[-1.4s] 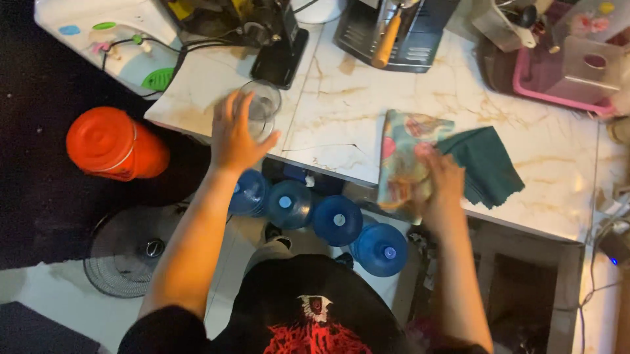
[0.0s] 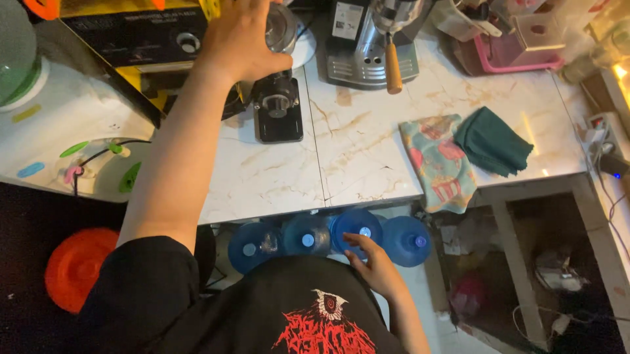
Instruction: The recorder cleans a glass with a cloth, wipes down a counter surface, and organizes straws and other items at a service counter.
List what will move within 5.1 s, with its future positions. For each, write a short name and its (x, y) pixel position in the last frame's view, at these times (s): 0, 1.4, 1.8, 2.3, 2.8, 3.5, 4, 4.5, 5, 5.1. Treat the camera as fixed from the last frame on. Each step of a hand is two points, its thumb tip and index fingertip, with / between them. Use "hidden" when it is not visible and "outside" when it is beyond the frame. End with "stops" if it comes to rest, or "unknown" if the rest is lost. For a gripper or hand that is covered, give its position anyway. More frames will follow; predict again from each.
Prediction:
clear plastic grinder hopper: (276, 29) (274, 15) (260, 2) (386, 15) stops
pastel patterned cloth: (437, 160) (437, 160) (432, 139) (425, 127) (388, 158) (465, 117) (448, 78) (545, 123) (572, 122) (570, 120)
dark green cloth: (494, 143) (494, 143) (494, 143) (494, 143) (494, 143) (419, 97) (416, 57) (500, 89) (540, 93) (539, 89)
left hand: (286, 55)/outside (288, 36)/outside (257, 16)/outside (367, 236)/(365, 235) (393, 219)/(394, 219) (430, 126)/(428, 103) (357, 149)/(340, 134) (355, 153)/(339, 142) stops
right hand: (346, 253)/(345, 235) (337, 241)/(334, 226) (408, 190)/(412, 172) (395, 125)/(414, 92) (372, 193)/(358, 166) (427, 121)/(439, 90) (407, 72)/(426, 46) (508, 119)/(517, 105) (543, 117)/(561, 89) (542, 115)/(557, 86)

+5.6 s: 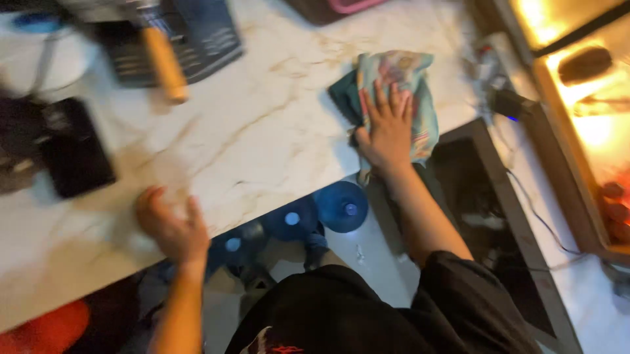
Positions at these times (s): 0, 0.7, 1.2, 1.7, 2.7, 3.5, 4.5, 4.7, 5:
pastel patterned cloth: (397, 106) (133, 176) (115, 250) (146, 265) (191, 293) outside outside outside (536, 311)
dark green cloth: (346, 96) (58, 195) (81, 224) (105, 255) hidden hidden hidden hidden hidden
left hand: (194, 196)/(162, 191) (154, 314)/(146, 302) (97, 295)/(94, 280) (168, 205)/(182, 188) (201, 289)/(185, 266) (236, 238)/(242, 236) (310, 288)/(316, 279) (291, 272)/(297, 263) (318, 281)/(325, 273)
right hand: (360, 129)/(366, 89) (111, 208)/(89, 167) (117, 274)/(102, 278) (149, 266)/(124, 247) (217, 257)/(201, 243) outside outside outside (520, 307)/(556, 319)

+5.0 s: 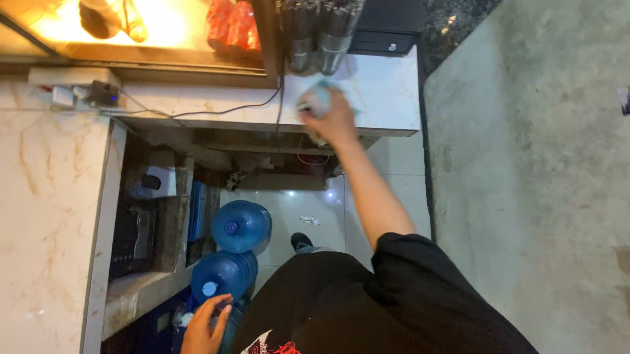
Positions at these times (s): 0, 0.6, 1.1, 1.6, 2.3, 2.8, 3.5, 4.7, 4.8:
pastel patterned cloth: (317, 102) (364, 148) outside outside (8, 345) (3, 231) stops
dark green cloth: hidden hidden hidden outside (52, 336) hidden hidden hidden hidden
clear plastic cup with black straw: hidden hidden hidden hidden hidden outside (98, 70) outside outside
lidded jar with dark contents: hidden hidden hidden hidden (100, 3) (100, 3) (100, 3) (128, 19) (101, 76)
left hand: (228, 309)/(227, 297) (238, 291)/(238, 279) outside outside outside/(11, 343) (57, 261)/(53, 260) (134, 230)/(102, 234) (55, 128)/(8, 142) (58, 125)/(4, 139)
right hand: (305, 119)/(327, 87) (375, 147)/(372, 126) outside outside (186, 352)/(197, 342) (178, 152)/(171, 142) (133, 124)/(122, 80) (118, 43)/outside (96, 100)/(83, 42)

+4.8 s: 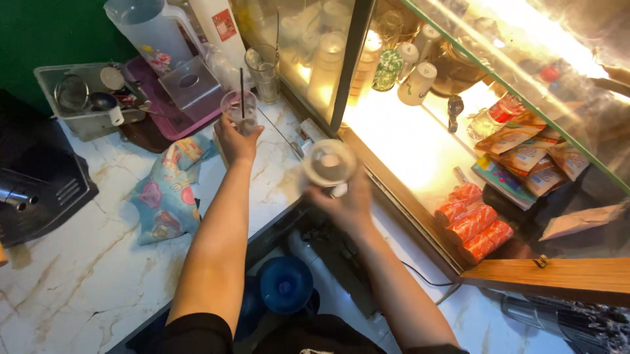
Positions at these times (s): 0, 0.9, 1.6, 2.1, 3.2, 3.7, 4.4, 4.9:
clear plastic cup with black straw: (239, 110) (215, 105) (257, 150) stops
lidded jar with dark contents: (329, 167) (272, 108) stops
black tape roll: (617, 318) (617, 318) (617, 318) (617, 318) outside (415, 341) outside outside
glass of black straws: (541, 315) (541, 315) (541, 315) (541, 315) (541, 315) (541, 315) outside outside
left hand: (263, 127)/(230, 111) (204, 333)/(187, 317) (161, 289)/(218, 281) (253, 290)/(294, 295) outside/(411, 339) (412, 324)/(416, 313) outside/(475, 336) outside/(487, 329)
right hand: (310, 186)/(346, 144) (210, 146)/(214, 123) outside/(206, 324) outside outside outside outside/(549, 353) outside

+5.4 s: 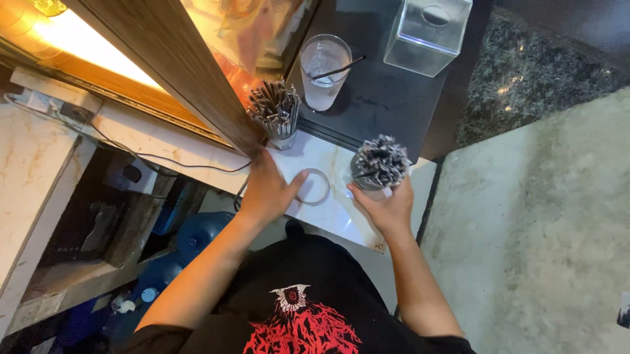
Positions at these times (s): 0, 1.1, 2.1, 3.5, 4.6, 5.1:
black tape roll: (311, 187) (135, 241) (81, 247) (149, 24) stops
glass of black straws: (379, 165) (143, 162) (39, 20) stops
glass of black straws: (276, 114) (276, 114) hidden (301, 152) (101, 6) (84, 23)
left hand: (304, 173)/(266, 145) (161, 252)/(120, 222) (107, 257)/(70, 223) (169, 267)/(162, 243) (29, 284)/(5, 282) outside
right hand: (351, 186)/(381, 161) (132, 206)/(135, 142) (84, 110)/(95, 64) (284, 161)/(317, 147) (119, 55)/outside (143, 235)/(136, 218)

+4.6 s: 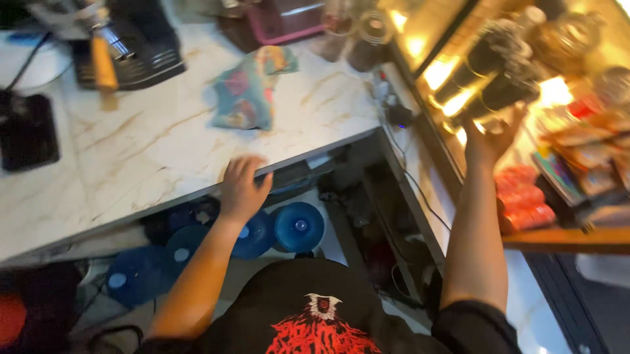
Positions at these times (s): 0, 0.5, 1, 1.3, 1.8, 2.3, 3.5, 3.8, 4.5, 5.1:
pastel patterned cloth: (249, 90) (219, 49) (182, 84) stops
dark green cloth: hidden (254, 91) (254, 91) (279, 106) (425, 280) (502, 315) (482, 281) stops
glass of black straws: (502, 93) (472, 89) stops
clear plastic tissue box: outside outside outside outside outside outside outside outside (446, 172) (456, 151)
left hand: (269, 175)/(264, 161) (176, 23)/(184, 35) (215, 142)/(201, 120) (270, 108)/(281, 102) (393, 294)/(406, 294) (457, 324)/(468, 319) (471, 328)/(473, 320) (459, 325)/(470, 301) (430, 207)/(418, 143) (440, 184)/(431, 133)
right hand: (462, 113)/(518, 99) (360, 218)/(370, 206) (333, 230)/(333, 219) (313, 243)/(310, 231) (425, 279)/(413, 263) (471, 310)/(507, 311) outside outside (416, 271)/(458, 247) (412, 289)/(432, 271)

